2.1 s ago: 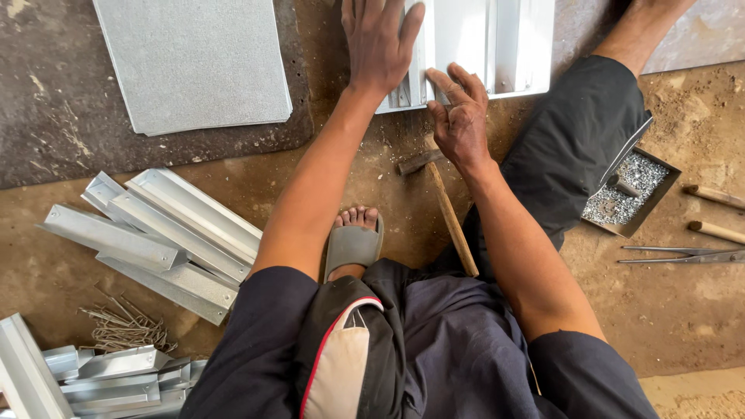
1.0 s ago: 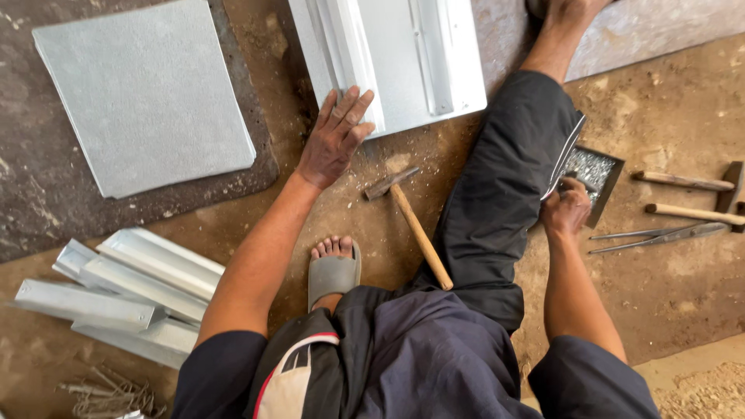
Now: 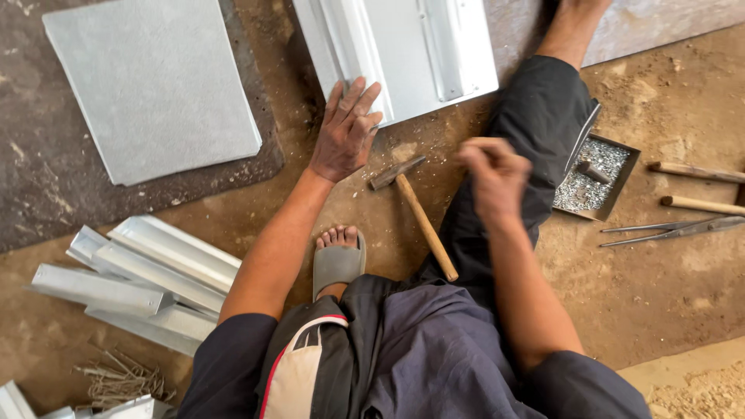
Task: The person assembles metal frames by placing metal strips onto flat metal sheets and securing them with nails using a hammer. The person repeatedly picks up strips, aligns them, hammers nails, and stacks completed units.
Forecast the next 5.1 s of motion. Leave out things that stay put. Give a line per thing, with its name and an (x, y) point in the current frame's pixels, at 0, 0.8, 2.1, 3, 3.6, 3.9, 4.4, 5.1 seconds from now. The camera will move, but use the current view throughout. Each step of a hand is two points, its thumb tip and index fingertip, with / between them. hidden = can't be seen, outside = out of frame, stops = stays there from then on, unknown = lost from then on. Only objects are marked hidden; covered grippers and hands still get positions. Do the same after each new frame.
wooden-handled cross-peen hammer: (420, 215) (420, 215) (420, 215) (426, 161) (435, 164) (438, 160) (440, 157) (434, 164)
metal sheet with attached angle strips: (398, 44) (411, 71) (410, 76) (407, 76) (409, 80) (409, 77) (404, 65) (407, 70)
right hand: (469, 152)/(467, 149) (400, 123)/(398, 121) (420, 138)/(428, 134) (438, 182)/(443, 202) (445, 184)/(445, 206) (448, 182)/(451, 202) (449, 188)/(447, 206) (442, 184)/(446, 205)

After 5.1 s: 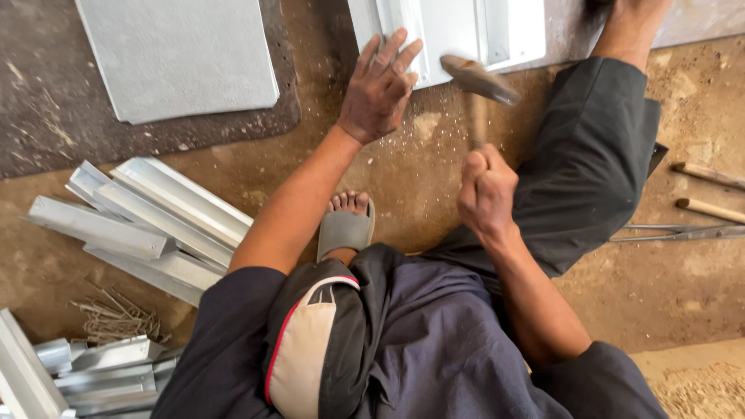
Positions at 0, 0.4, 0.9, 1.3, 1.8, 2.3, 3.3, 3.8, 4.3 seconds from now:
wooden-handled cross-peen hammer: (477, 123) (474, 134) (462, 114) (453, 118) (463, 163) (475, 133) stops
metal sheet with attached angle strips: (448, 26) (450, 32) (447, 26) (449, 34) (453, 30) (451, 17) outside (457, 5) (447, 28)
left hand: (412, 79)/(412, 75) (412, 77)/(411, 72) (405, 83)/(408, 77) (411, 80)/(411, 75) (408, 38)/(409, 30) (403, 23)/(409, 13) (382, 9)/outside (389, 1)/outside outside
right hand: (469, 152)/(468, 175) (480, 144)/(463, 182) (461, 143)/(459, 167) (456, 142)/(459, 171) (459, 164)/(453, 199) (595, 175)/(604, 173) (513, 128)/(520, 118) (413, 100)/(414, 92) (407, 86)/(404, 82)

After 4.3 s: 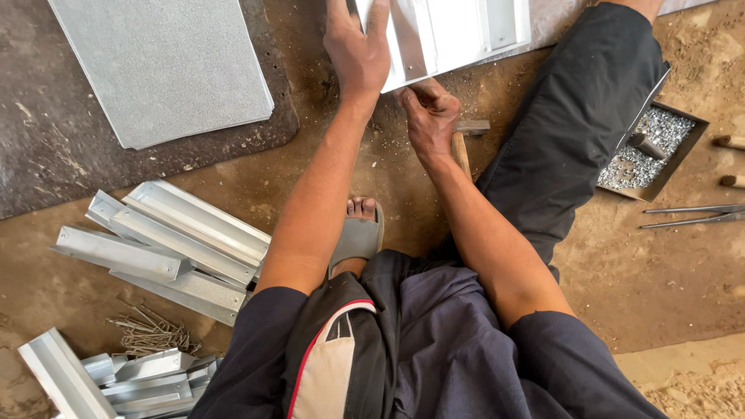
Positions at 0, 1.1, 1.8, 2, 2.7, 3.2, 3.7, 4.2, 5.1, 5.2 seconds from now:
wooden-handled cross-peen hammer: (462, 163) (460, 161) (414, 128) (416, 124) (459, 147) (429, 120) (455, 173) (461, 187) stops
metal sheet with attached angle strips: (442, 23) (463, 25) (451, 13) (453, 13) (459, 23) (452, 5) (452, 8) (455, 21) outside outside
left hand: outside (371, 10)/outside (374, 6)/outside (374, 7)/(352, 2) (375, 7)/(353, 5) (369, 5)/outside (372, 1)/outside (374, 9)/(353, 5) (427, 74)/(419, 63) (416, 84)/(414, 78)
right hand: (405, 89)/(402, 86) (454, 179)/(474, 162) (437, 147)/(444, 171) (438, 149)/(446, 171) (446, 161)/(442, 175) (434, 151)/(442, 180) (453, 172)/(455, 203) (640, 154)/(634, 155) (602, 127)/(606, 118) (502, 128)/(501, 117)

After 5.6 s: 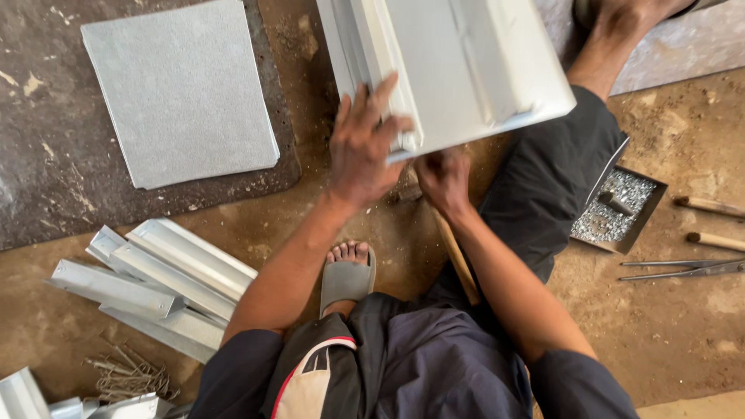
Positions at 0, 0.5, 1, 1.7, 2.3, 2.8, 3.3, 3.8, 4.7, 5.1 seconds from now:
wooden-handled cross-peen hammer: (448, 239) (448, 239) (481, 224) (430, 121) (431, 120) (458, 115) (575, 168) (443, 235) stops
metal sheet with attached angle strips: (440, 49) (437, 66) (431, 80) (427, 81) (426, 87) (423, 76) (431, 87) (426, 81) (396, 79) (398, 71)
left hand: (423, 144)/(405, 125) (413, 133)/(410, 129) (411, 155)/(412, 151) (398, 151)/(401, 149) (377, 64)/(302, 28) (375, 60)/(316, 24) (379, 60)/(325, 29) (383, 54)/(321, 14) (438, 131)/(425, 109) (385, 150)/(408, 144)
right hand: (418, 155)/(421, 151) (443, 172)/(459, 152) (481, 240)/(467, 240) (438, 152)/(450, 181) (439, 149)/(452, 177) (458, 155)/(454, 182) (515, 187)/(488, 183) (427, 250)/(442, 272) (595, 219)/(593, 222) (599, 214)/(599, 219)

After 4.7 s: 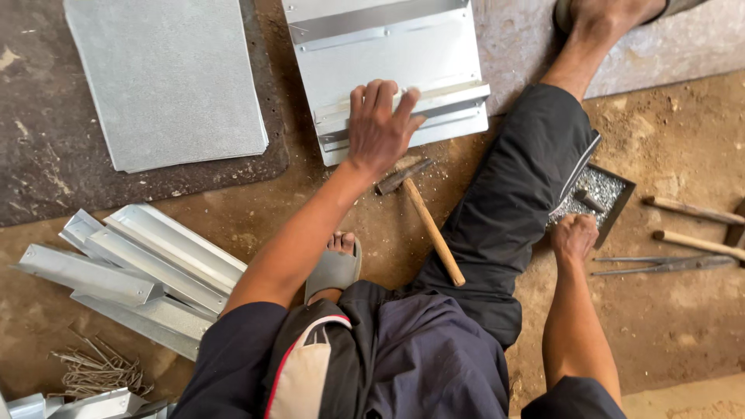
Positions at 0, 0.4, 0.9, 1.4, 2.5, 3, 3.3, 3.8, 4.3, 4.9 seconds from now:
wooden-handled cross-peen hammer: (427, 221) (427, 221) (427, 221) (427, 221) (427, 221) (427, 221) (425, 217) (451, 166) (438, 158) (455, 167)
metal sheet with attached angle strips: (388, 64) (390, 58) (390, 71) (388, 63) (399, 78) (398, 76) (390, 79) stops
left hand: (426, 117)/(414, 94) (374, 135)/(397, 129) (365, 134)/(393, 139) (359, 133)/(393, 130) (360, 116)/(396, 120) (358, 119)/(394, 122) (360, 128)/(391, 132) (363, 133)/(391, 136) (369, 131)/(389, 135) (370, 131)/(386, 136)
right hand: (571, 212)/(569, 215) (575, 207)/(574, 213) (567, 216)/(565, 219) (567, 207)/(566, 209) (415, 131)/(415, 130) (417, 129)/(415, 138) (412, 232)/(433, 224) (453, 196)/(452, 220) (445, 192)/(446, 211) (461, 206)/(449, 223)

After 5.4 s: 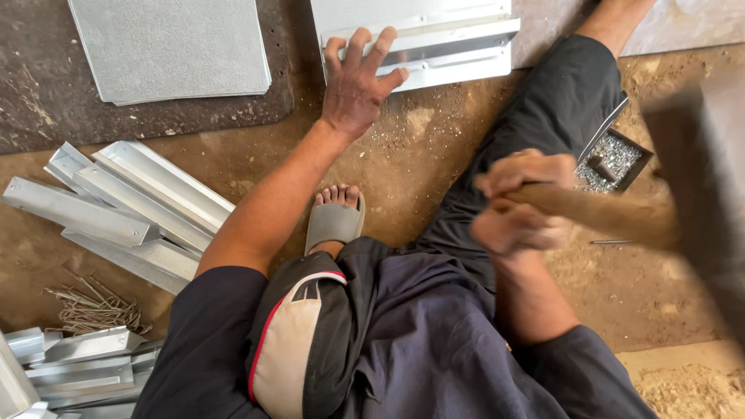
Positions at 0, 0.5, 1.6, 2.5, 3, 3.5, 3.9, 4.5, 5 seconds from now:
wooden-handled cross-peen hammer: (623, 215) (436, 172) (447, 168) (447, 168) (447, 168) (447, 168) (443, 164) (458, 117) (463, 126)
metal sheet with attached angle strips: (412, 21) outside outside (352, 11) (349, 15) (349, 15) (350, 17) (350, 37) (349, 41)
left hand: (386, 73)/(402, 77) (388, 98)/(413, 64) (417, 91)/(401, 51) (410, 69)/(419, 36) (416, 73)/(420, 26) (394, 63)/(416, 45) (393, 62)/(416, 43) (392, 68)/(414, 45) (393, 71)/(415, 50)
right hand: (519, 185)/(494, 188) (428, 180)/(438, 183) (598, 178)/(593, 175) (429, 85)/(429, 81) (430, 76)/(428, 70) (440, 75)/(445, 62) (416, 169)/(438, 155) (452, 151)/(456, 178) (451, 151)/(453, 172)

